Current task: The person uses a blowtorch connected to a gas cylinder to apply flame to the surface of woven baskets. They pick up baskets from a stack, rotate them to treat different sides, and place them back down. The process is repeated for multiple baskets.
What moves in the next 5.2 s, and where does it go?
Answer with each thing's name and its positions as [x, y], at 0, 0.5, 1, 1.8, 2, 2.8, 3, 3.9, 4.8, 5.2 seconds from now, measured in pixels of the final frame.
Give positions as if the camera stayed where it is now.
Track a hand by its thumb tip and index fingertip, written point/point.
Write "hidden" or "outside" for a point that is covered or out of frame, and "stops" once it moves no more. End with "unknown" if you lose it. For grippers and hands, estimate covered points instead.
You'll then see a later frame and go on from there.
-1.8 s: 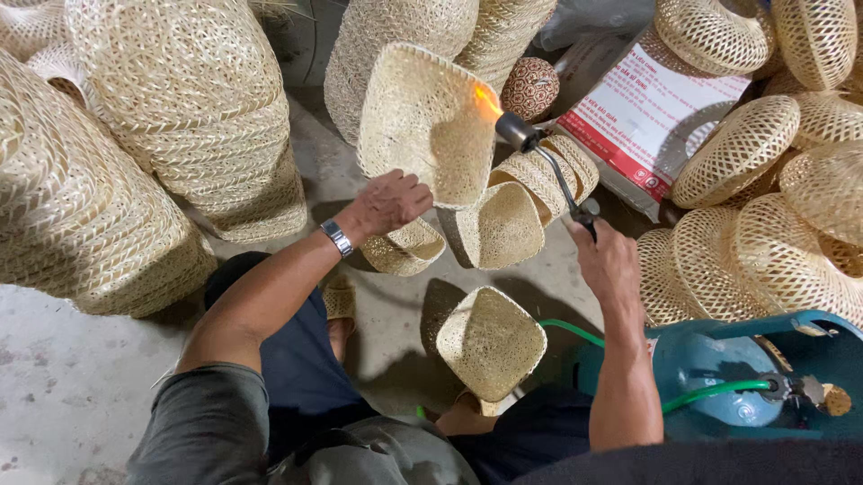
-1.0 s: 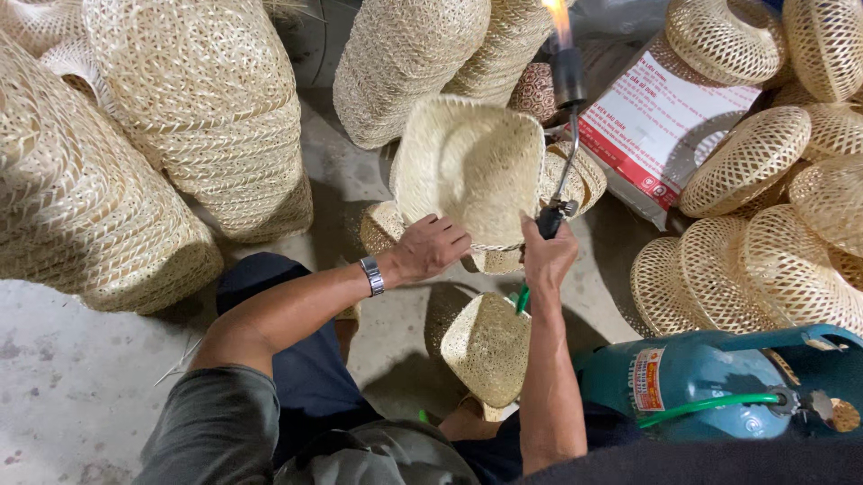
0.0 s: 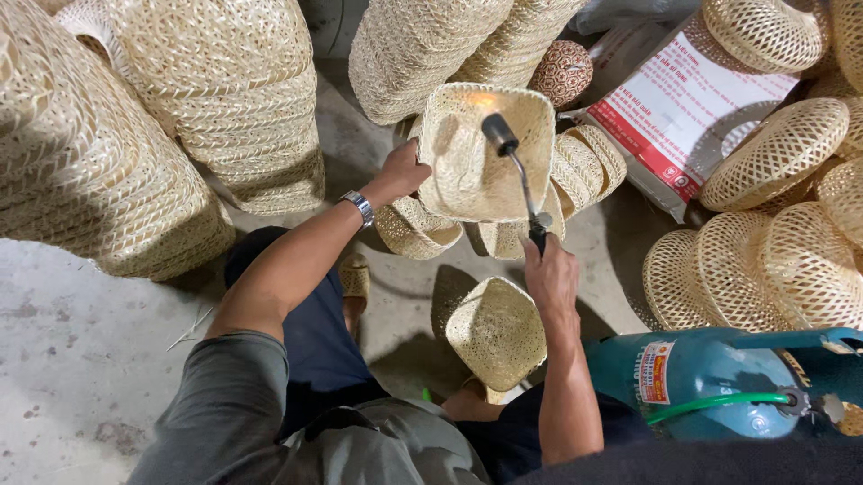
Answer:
gas blowtorch: [520, 175] [507, 179] [493, 200] [522, 208] [539, 188] [557, 206] [561, 207] [549, 215] [567, 182] [531, 214]
square woven basket: [485, 152] [477, 117] [436, 73] [437, 70] [446, 84] [459, 105] [457, 127] [425, 140] [431, 130] [434, 95]
left hand: [423, 165]/[420, 151] [418, 155]/[397, 112] [402, 137]/[369, 97] [401, 132]/[377, 96] [403, 135]/[382, 94] [390, 116]/[385, 110] [391, 121]/[387, 110] [401, 102]/[423, 92] [388, 96]/[396, 93] [357, 80]/[373, 83]
right hand: [522, 239]/[536, 245] [517, 239]/[533, 243] [518, 259]/[534, 257] [533, 259]/[547, 258] [551, 247]/[567, 250] [569, 281]/[572, 282] [572, 273]/[575, 281] [576, 277]/[579, 296] [592, 245]/[596, 272] [561, 279]/[559, 295]

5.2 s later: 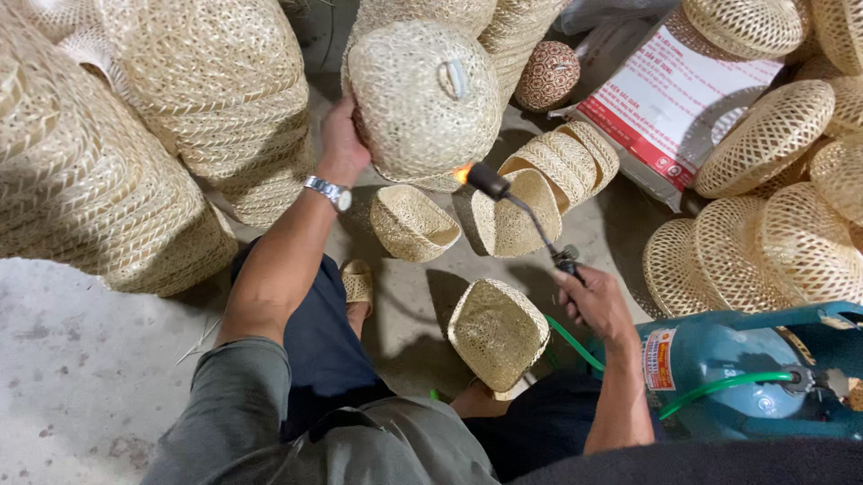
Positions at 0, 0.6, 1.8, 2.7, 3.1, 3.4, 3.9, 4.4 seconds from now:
gas blowtorch: [526, 213] [583, 202] [572, 221] [584, 205] [595, 212] [573, 229] [535, 228] [560, 221]
square woven basket: [425, 102] [361, 1] hidden hidden hidden hidden [186, 13] [186, 13]
square woven basket: [414, 224] [414, 224] [414, 224] [414, 224] [424, 226] [401, 226] [423, 180] [421, 145]
left hand: [350, 91]/[365, 93] outside unknown
right hand: [560, 276]/[559, 292] [590, 275]/[587, 300] [582, 288]/[581, 310] [588, 275]/[585, 287] [595, 284]/[590, 300] [584, 294]/[583, 311] [559, 289]/[564, 302] [575, 289]/[577, 311]

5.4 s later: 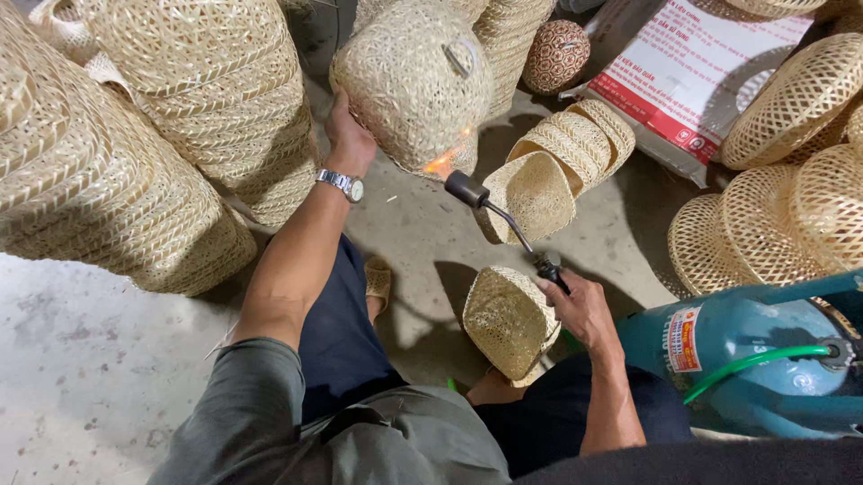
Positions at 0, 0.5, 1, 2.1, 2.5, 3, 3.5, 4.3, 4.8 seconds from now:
gas blowtorch: [503, 218] [547, 186] [559, 156] [499, 188] [491, 184] [566, 142] [505, 189] [539, 146] [523, 118]
square woven basket: [413, 86] [420, 92] [428, 119] [417, 112] [413, 105] [423, 109] [413, 91] [400, 86] [438, 122]
left hand: [339, 87]/[354, 81] [346, 68]/[358, 68] [387, 88]/[382, 103] [358, 96]/[372, 93] [366, 93]/[376, 93] [349, 83]/[367, 82] [353, 82]/[370, 82] [420, 172]/[422, 171] [451, 202]/[448, 202]
right hand: [539, 275]/[549, 292] [577, 259]/[578, 272] [588, 227]/[590, 243] [535, 255]/[542, 257] [530, 245]/[540, 254] [594, 210]/[597, 233] [543, 254]/[549, 273] [561, 217]/[573, 225] [526, 191]/[536, 195]

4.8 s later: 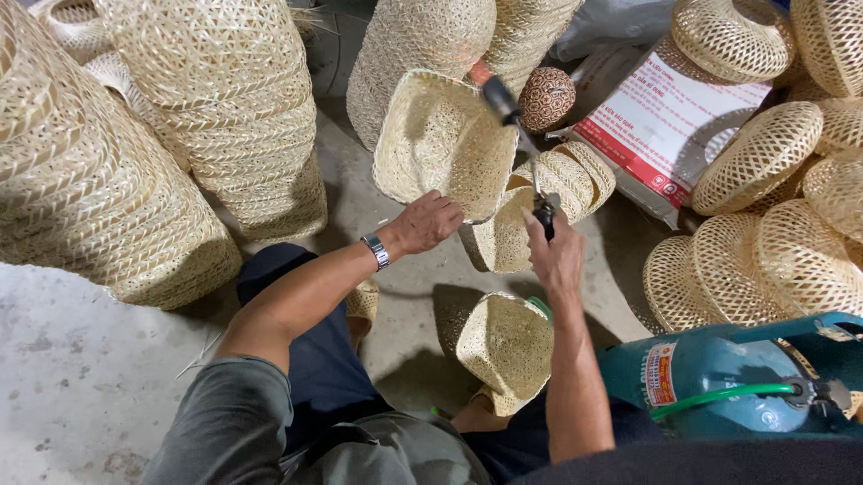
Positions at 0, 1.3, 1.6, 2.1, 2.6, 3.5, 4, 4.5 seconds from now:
gas blowtorch: [527, 148] [510, 204] [506, 196] [540, 178] [479, 197] [513, 214] [526, 201] [542, 231]
square woven basket: [445, 145] [480, 190] [472, 178] [462, 169] [464, 147] [445, 122] [450, 135] [447, 128]
left hand: [452, 222]/[449, 222] [421, 186]/[419, 176] [425, 191]/[425, 181] [422, 186]/[416, 176] [425, 179]/[423, 163] [407, 162]/[393, 144] [412, 170]/[404, 157] [403, 160]/[390, 144]
right hand: [527, 215]/[535, 220] [523, 264]/[535, 264] [513, 253]/[526, 255] [541, 239]/[556, 245] [503, 239]/[518, 239] [533, 269]/[547, 267] [535, 255]/[554, 258] [555, 282]/[567, 284]

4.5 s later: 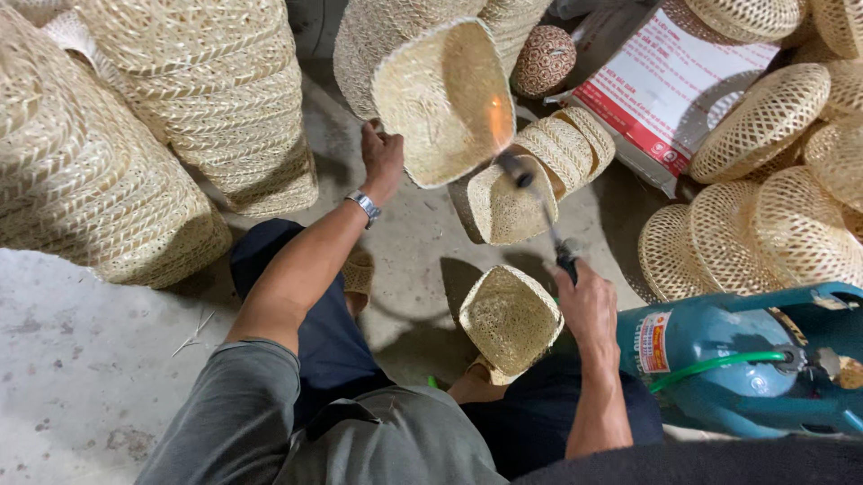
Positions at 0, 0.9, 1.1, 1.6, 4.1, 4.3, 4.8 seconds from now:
gas blowtorch: [542, 212] [559, 198] [563, 196] [539, 206] [548, 174] [506, 50] outside
square woven basket: [444, 102] [440, 152] [431, 158] [422, 163] hidden outside outside
left hand: [397, 137]/[383, 120] [388, 124]/[386, 111] [396, 123]/[403, 111] [432, 150]/[429, 126] unknown
right hand: [555, 264]/[567, 266] [576, 268]/[581, 283] [583, 265]/[583, 277] [571, 270]/[571, 284] [571, 247]/[572, 268] [548, 136]/[556, 169] outside

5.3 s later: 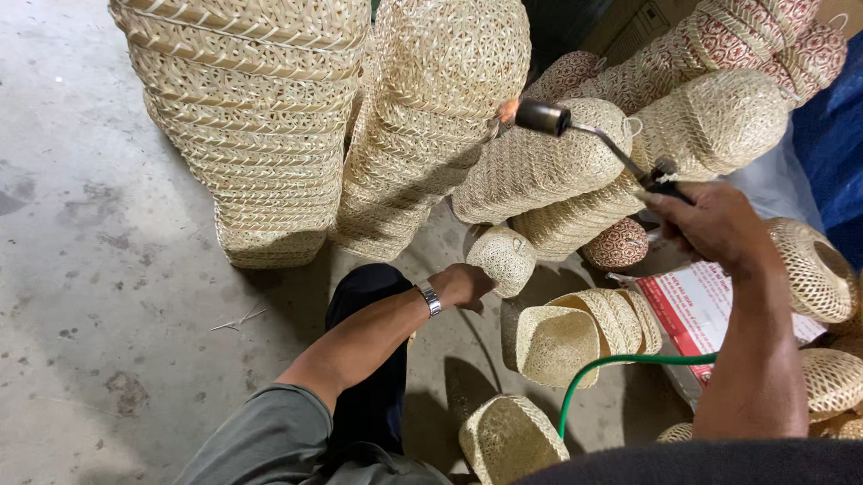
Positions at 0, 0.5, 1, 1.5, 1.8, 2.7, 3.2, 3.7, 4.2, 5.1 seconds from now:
gas blowtorch: [603, 139] [607, 6] [604, 2] [495, 34] [568, 145] [804, 363] [792, 424] [765, 426] [640, 364] [677, 333]
square woven basket: [512, 439] [512, 439] [512, 439] [512, 439] [512, 439] [512, 439] [616, 418] [568, 360] [584, 247] [615, 254]
left hand: [481, 315]/[479, 291] [485, 313]/[492, 290] [486, 313]/[492, 285] [486, 304]/[490, 280] [472, 306]/[481, 282] [549, 372]/[555, 345] [562, 391]/[548, 393] [503, 362]/[509, 363] [502, 271]/[502, 260] [510, 245]/[505, 224]
right hand: [650, 194]/[658, 219] [645, 63]/[656, 93] [630, 40]/[655, 59] [537, 91]/[564, 91] [607, 210]/[625, 201] [767, 420]/[751, 439] [758, 477]/[741, 483] [741, 482]/outside [649, 424]/[647, 433] [673, 394]/[670, 404]

